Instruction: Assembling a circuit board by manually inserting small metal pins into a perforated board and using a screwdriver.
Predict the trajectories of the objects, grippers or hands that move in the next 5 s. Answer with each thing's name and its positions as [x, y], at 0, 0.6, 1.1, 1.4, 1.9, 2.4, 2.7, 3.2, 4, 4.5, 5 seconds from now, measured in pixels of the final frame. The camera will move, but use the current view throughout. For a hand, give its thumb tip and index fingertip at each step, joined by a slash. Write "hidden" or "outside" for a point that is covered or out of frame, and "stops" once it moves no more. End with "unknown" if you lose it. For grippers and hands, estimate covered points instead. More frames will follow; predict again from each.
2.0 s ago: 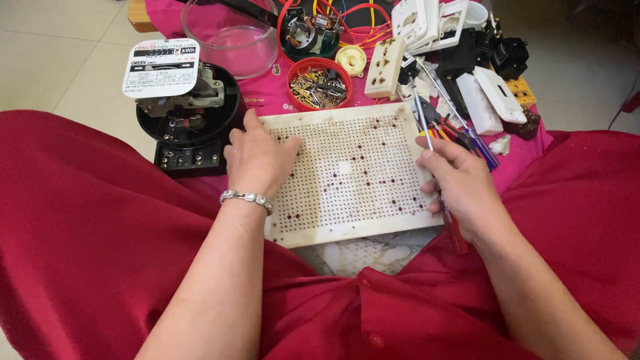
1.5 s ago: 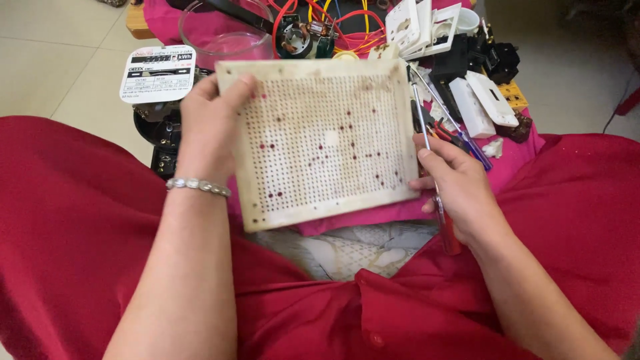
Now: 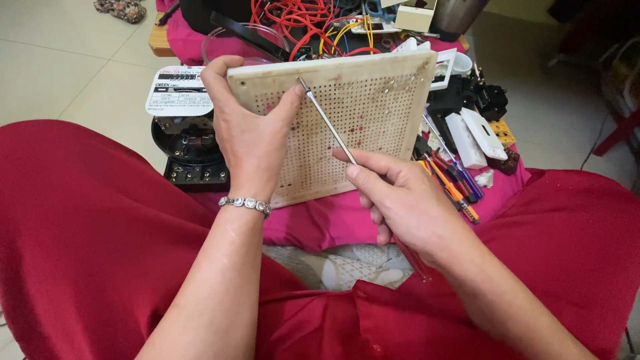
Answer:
white perforated board: [325, 130] [328, 129] [328, 130] [330, 129] [332, 127] [333, 128] [333, 128] [332, 128] [336, 129] [339, 133] [343, 132]
long screwdriver with red handle: [366, 180] [367, 179] [376, 179] [381, 178] [386, 180] [384, 185] [393, 180] [390, 181] [392, 198] [396, 201] [410, 203]
small metal screw: [303, 85] [304, 85] [306, 86] [307, 86] [308, 87] [310, 89] [313, 90] [312, 90] [315, 94] [316, 95] [320, 96]
left hand: [294, 93]/[239, 63] [295, 92]/[240, 64] [290, 89]/[241, 65] [293, 90]/[242, 67] [294, 92]/[242, 68] [297, 93]/[243, 68] [299, 93]/[245, 68] [298, 93]/[244, 69] [300, 98]/[245, 70] [304, 103]/[251, 72] [308, 103]/[256, 74]
right hand: [353, 171]/[334, 156] [355, 168]/[334, 154] [362, 168]/[354, 172] [369, 164]/[352, 180] [370, 167]/[366, 181] [372, 158]/[350, 181] [371, 164]/[366, 162] [375, 156]/[353, 165] [369, 152]/[342, 160] [372, 145]/[342, 158] [374, 138]/[354, 140]

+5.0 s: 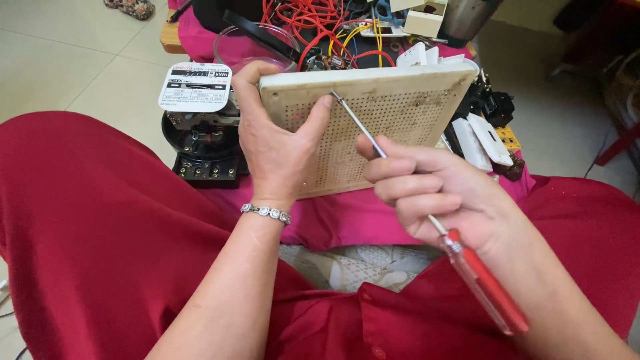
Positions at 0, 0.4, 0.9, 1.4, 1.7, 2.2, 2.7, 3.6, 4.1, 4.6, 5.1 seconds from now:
long screwdriver with red handle: [424, 207] [405, 203] [403, 206] [389, 190] [368, 174] [357, 186] [417, 180] [424, 185] [422, 195] [426, 199] [429, 199]
small metal screw: [336, 96] [341, 97] [338, 99] [328, 86] [327, 83] [329, 85] [329, 85] [329, 88] [331, 92] stops
left hand: [324, 103]/[274, 72] [325, 102]/[277, 68] [319, 103]/[275, 77] [307, 96]/[304, 73] [328, 93]/[320, 77] [313, 87]/[317, 98] [335, 99]/[294, 42] [334, 104]/[310, 57] [332, 107]/[312, 69] stops
right hand: [389, 140]/[370, 142] [377, 146]/[351, 152] [373, 146]/[351, 144] [380, 145]/[356, 128] [353, 136]/[345, 126] [355, 208]/[347, 193] [434, 230]/[426, 193] [443, 220]/[428, 181] [440, 229]/[415, 191] [445, 226]/[427, 202] [468, 196]/[450, 223]

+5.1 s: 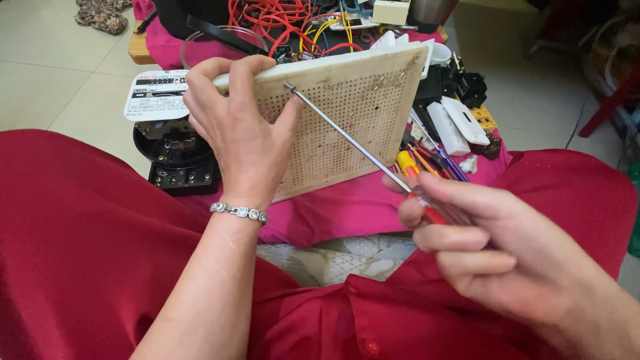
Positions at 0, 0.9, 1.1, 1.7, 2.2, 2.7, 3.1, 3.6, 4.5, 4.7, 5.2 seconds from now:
left hand: [297, 102]/[269, 63] [298, 105]/[270, 68] [296, 103]/[270, 68] [294, 102]/[270, 67] [297, 102]/[270, 64] [295, 103]/[269, 67] [299, 97]/[272, 52] [298, 102]/[280, 58] [298, 106]/[288, 68] [297, 108]/[287, 66] [294, 106]/[283, 70]
right hand: [435, 175]/[420, 202] [420, 201]/[398, 178] [435, 180]/[409, 194] [429, 177]/[438, 203] [435, 175]/[382, 170] [429, 174]/[384, 167] [416, 205]/[406, 168] [413, 202]/[390, 155] [409, 207]/[375, 178] [430, 181]/[368, 179] [408, 206]/[379, 175]

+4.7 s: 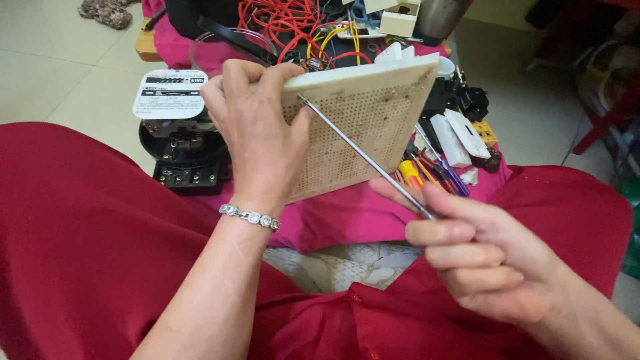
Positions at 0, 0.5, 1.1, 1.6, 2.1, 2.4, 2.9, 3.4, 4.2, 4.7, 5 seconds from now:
long screwdriver with red handle: [407, 194] [400, 189] [400, 187] [400, 189] [402, 191] [401, 188] [396, 196] [402, 195] [392, 199] [399, 205] [391, 198]
right hand: [438, 187]/[376, 183] [414, 212]/[385, 179] [416, 217]/[395, 178] [413, 223]/[397, 178] [414, 202]/[386, 195] [413, 216]/[395, 179] [398, 221]/[385, 190] [434, 186]/[380, 185] [408, 210]/[380, 189] [422, 191]/[360, 186] [399, 228]/[384, 183]

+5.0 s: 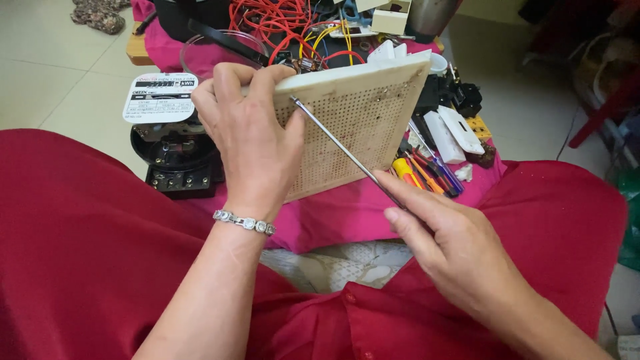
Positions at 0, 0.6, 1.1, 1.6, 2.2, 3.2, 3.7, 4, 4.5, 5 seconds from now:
white perforated board: [328, 127] [328, 127] [328, 123] [334, 124] [328, 124] [353, 208] [355, 206] [361, 203] [360, 155] [305, 120]
long screwdriver with red handle: [388, 193] [389, 199] [386, 200] [391, 203] [454, 159] hidden hidden hidden hidden hidden
left hand: [295, 111]/[290, 72] [298, 110]/[291, 71] [297, 108]/[290, 69] [305, 105]/[299, 66] [250, 94]/[243, 75] [306, 153]/[305, 147] [304, 155]/[301, 153] [302, 149]/[284, 139] [280, 128]/[285, 127] [233, 112]/[236, 110]
right hand: [396, 222]/[381, 178] [391, 218]/[369, 183] [380, 221]/[368, 191] [401, 191]/[357, 193] [448, 166]/[442, 157] [397, 149]/[408, 137] [401, 149]/[410, 145] [425, 136]/[422, 140] [466, 111]/[453, 118] [442, 168]/[446, 166]

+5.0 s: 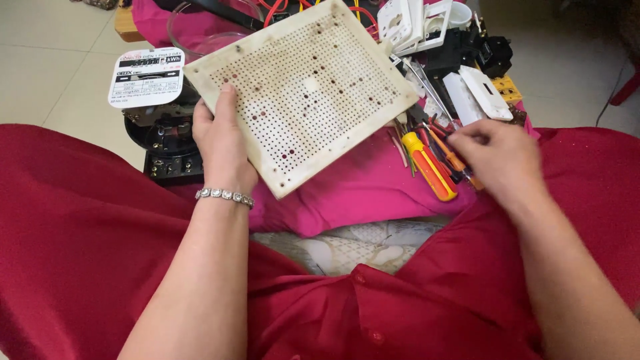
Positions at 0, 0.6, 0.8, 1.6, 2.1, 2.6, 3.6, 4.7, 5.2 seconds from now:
white perforated board: [303, 95] [314, 133] [317, 151] [343, 187] [343, 187] [343, 187] [342, 186] [343, 177] [345, 180]
yellow and red handled screwdriver: [425, 160] [432, 150] [434, 151] [432, 143] [432, 146] [432, 146] [431, 144] [429, 158] [420, 145]
red bowl of metal pins and screws: [306, 83] [306, 83] [306, 83] [306, 83] [312, 91] [283, 78] [325, 92] stops
left hand: [226, 91]/[230, 88] [228, 88]/[233, 100] [243, 92]/[244, 104] [278, 120]/[257, 89] [305, 120]/[299, 112] [287, 107]/[277, 103] [272, 130]/[263, 125] [251, 115]/[252, 115] [273, 127]/[269, 111]
right hand: [455, 141]/[459, 139] [429, 159]/[440, 149] [430, 157]/[441, 147] [433, 151]/[445, 142] [428, 155]/[437, 144] [426, 155]/[437, 143] [427, 152]/[437, 139] [430, 137]/[434, 127] [406, 158]/[414, 134]

